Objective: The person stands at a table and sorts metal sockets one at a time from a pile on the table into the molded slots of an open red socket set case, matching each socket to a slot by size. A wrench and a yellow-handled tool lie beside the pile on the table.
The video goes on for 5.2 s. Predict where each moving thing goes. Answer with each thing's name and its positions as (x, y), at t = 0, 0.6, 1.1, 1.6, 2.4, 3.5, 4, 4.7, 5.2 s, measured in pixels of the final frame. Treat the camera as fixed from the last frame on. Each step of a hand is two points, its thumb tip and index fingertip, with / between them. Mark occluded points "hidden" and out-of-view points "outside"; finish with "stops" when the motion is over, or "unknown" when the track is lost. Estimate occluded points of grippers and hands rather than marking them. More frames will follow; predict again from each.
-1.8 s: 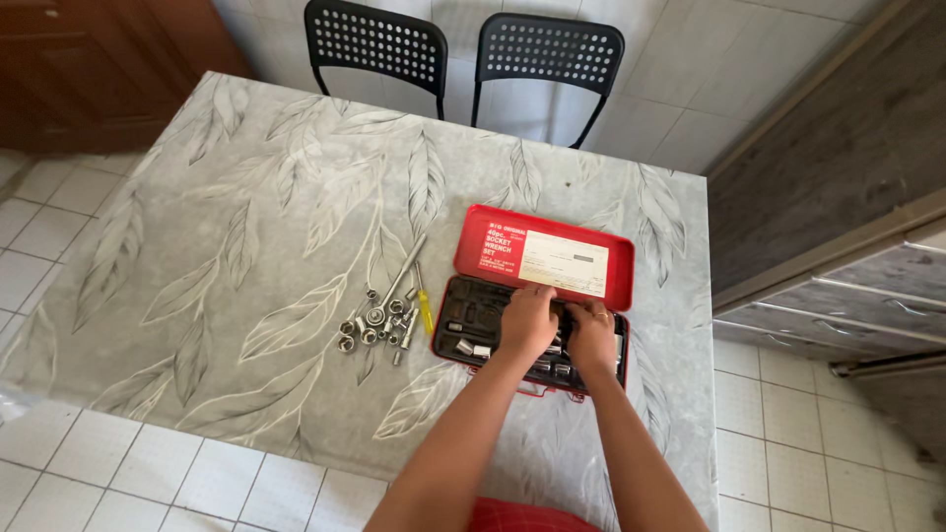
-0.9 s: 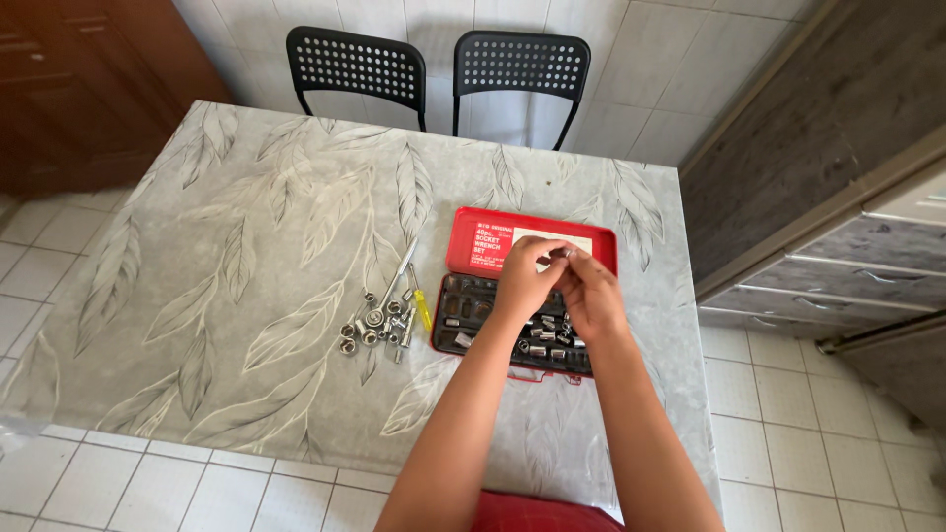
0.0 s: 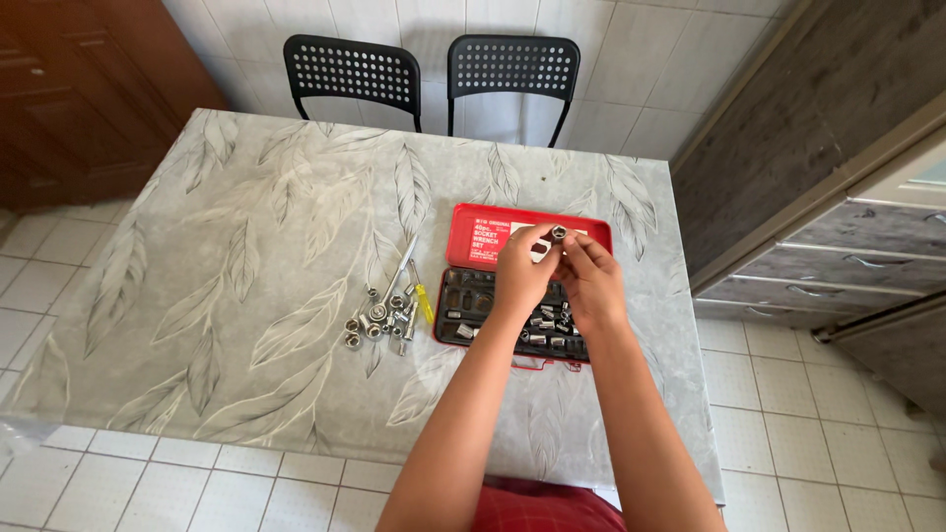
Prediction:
small chrome socket: (557, 233) (558, 242) (507, 243) (433, 266) (382, 323) (394, 352) (376, 356) stops
left hand: (559, 245)/(554, 225) (562, 252)/(558, 231) (508, 255)/(498, 239) (431, 274)/(427, 265) (381, 325)/(382, 315) (372, 344)/(377, 342) (476, 315)/(475, 309) (515, 296)/(518, 283) (535, 284)/(533, 270)
right hand: (572, 241)/(562, 235) (572, 251)/(569, 234) (513, 254)/(517, 237) (434, 279)/(434, 250) (384, 334)/(373, 319) (404, 362)/(386, 342) (513, 338)/(488, 326) (541, 283)/(530, 276) (550, 274)/(538, 279)

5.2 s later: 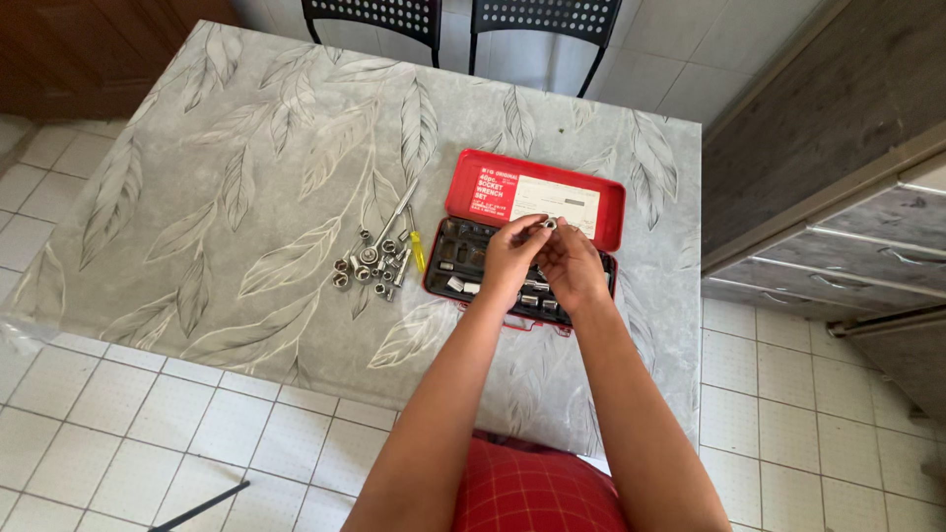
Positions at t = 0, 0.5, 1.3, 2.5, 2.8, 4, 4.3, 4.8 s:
small chrome socket: (550, 223) (547, 224) (541, 220) (563, 215) (563, 216) (507, 217) (435, 237) (362, 295)
left hand: (548, 231)/(548, 217) (541, 232)/(544, 227) (527, 220)/(544, 223) (566, 221)/(557, 192) (565, 224)/(556, 194) (495, 210)/(494, 201) (427, 242)/(428, 235) (361, 304)/(350, 290)
right hand: (564, 223)/(552, 226) (555, 225)/(551, 226) (540, 229)/(546, 213) (563, 226)/(567, 208) (562, 227)/(567, 208) (503, 225)/(512, 210) (435, 250)/(439, 232) (363, 303)/(356, 289)

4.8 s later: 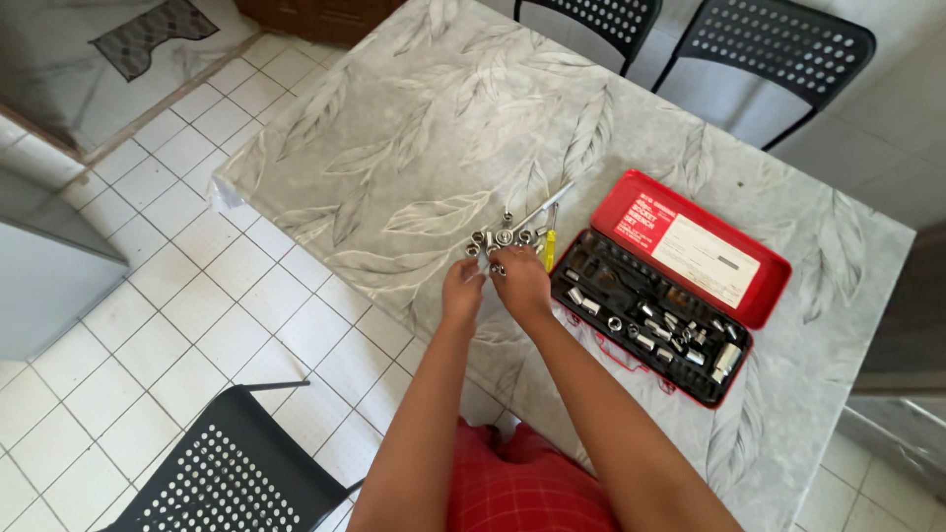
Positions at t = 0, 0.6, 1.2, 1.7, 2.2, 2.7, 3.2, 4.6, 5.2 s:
large chrome socket: (575, 296) (575, 296) (622, 267) (670, 238) (810, 253) (817, 245) (823, 241) (802, 254) (671, 232)
left hand: (482, 276)/(477, 260) (480, 272)/(477, 258) (560, 280)/(561, 265) (653, 248)/(652, 237) (775, 264)/(792, 244) (808, 256)/(812, 245) (807, 243)/(815, 237) (783, 265)/(785, 234) (666, 242)/(672, 214)
right hand: (492, 276)/(492, 261) (506, 267)/(502, 259) (582, 291)/(585, 290) (690, 245)/(685, 237) (843, 263)/(807, 258) (835, 264)/(807, 262) (825, 260)/(814, 252) (824, 269)/(797, 247) (679, 239)/(680, 218)

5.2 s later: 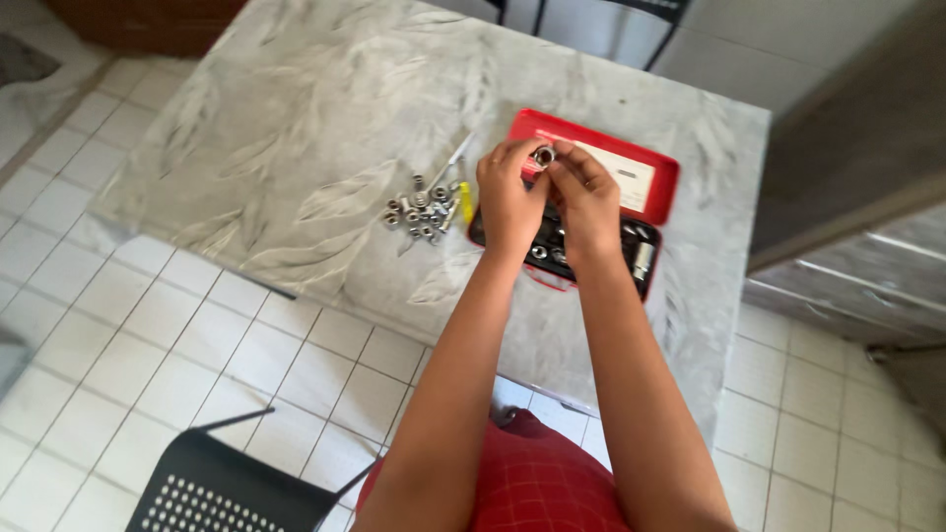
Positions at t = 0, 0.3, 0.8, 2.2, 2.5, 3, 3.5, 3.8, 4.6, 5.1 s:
large chrome socket: (542, 157) (446, 199) (393, 248) (403, 241) stops
large chrome socket: hidden hidden hidden hidden (539, 214) (612, 155) (638, 158) (639, 157) (631, 151) (650, 153)
left hand: (546, 171)/(543, 142) (460, 202)/(448, 184) (405, 257)/(393, 244) (507, 237)/(504, 224) (522, 218)/(523, 208) (613, 168)/(610, 144) (640, 171)/(633, 143) (637, 169)/(630, 148) (623, 175)/(627, 142) (640, 174)/(641, 146)
right hand: (556, 165)/(553, 145) (468, 202)/(463, 185) (411, 257)/(404, 246) (528, 255)/(521, 254) (541, 225)/(543, 218) (629, 172)/(611, 163) (656, 169)/(642, 159) (653, 168)/(644, 156) (624, 167)/(640, 147) (656, 158)/(657, 153)

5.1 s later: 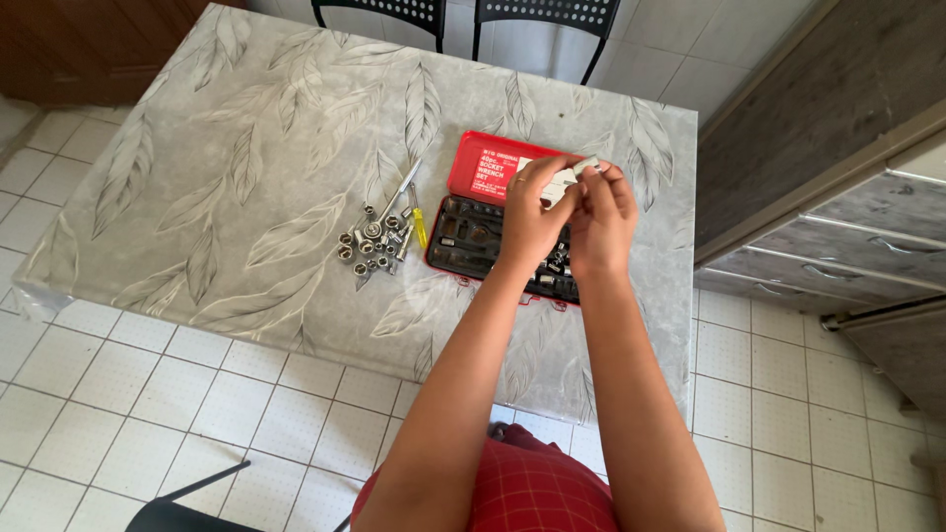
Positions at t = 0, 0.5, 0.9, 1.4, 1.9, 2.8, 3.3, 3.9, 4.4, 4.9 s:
large chrome socket: (585, 166) (580, 163) (582, 161) (548, 169) (479, 195) (333, 286) (337, 292) (338, 275) stops
left hand: (579, 186)/(576, 159) (585, 176)/(576, 148) (583, 177)/(578, 147) (545, 191)/(533, 164) (478, 211)/(470, 191) (344, 285)/(330, 281) (340, 294)/(336, 287) (403, 263)/(384, 248) (456, 250)/(440, 246) (456, 248)/(438, 236)
right hand: (592, 169)/(593, 164) (596, 170)/(576, 163) (595, 172)/(574, 161) (552, 179)/(567, 161) (481, 205)/(482, 189) (365, 307)/(343, 280) (364, 318)/(347, 290) (423, 244)/(418, 234) (494, 235)/(493, 224) (503, 232)/(501, 222)

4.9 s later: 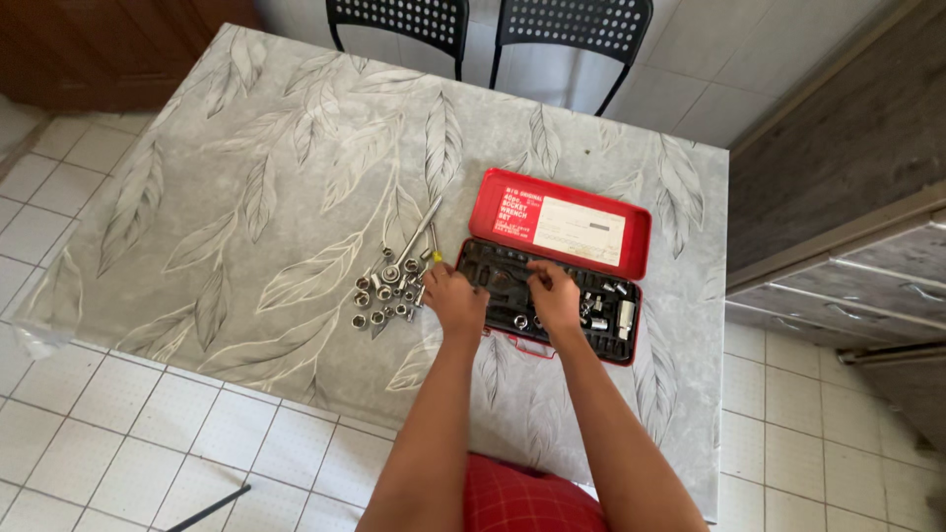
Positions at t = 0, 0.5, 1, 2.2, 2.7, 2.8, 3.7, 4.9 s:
tiny chrome socket: hidden (535, 252) (551, 236) (594, 264) (609, 266) (612, 270) (599, 271) (399, 341)
left hand: (481, 292)/(462, 278) (524, 246)/(518, 242) (539, 233)/(546, 235) (576, 257)/(563, 247) (608, 275)/(608, 237) (609, 277)/(618, 243) (597, 277)/(601, 237) (372, 328)/(378, 332)
right hand: (532, 278)/(531, 266) (541, 261)/(534, 251) (557, 256)/(562, 239) (592, 276)/(598, 260) (602, 276)/(620, 261) (604, 279)/(622, 264) (589, 280)/(604, 264) (398, 349)/(398, 334)

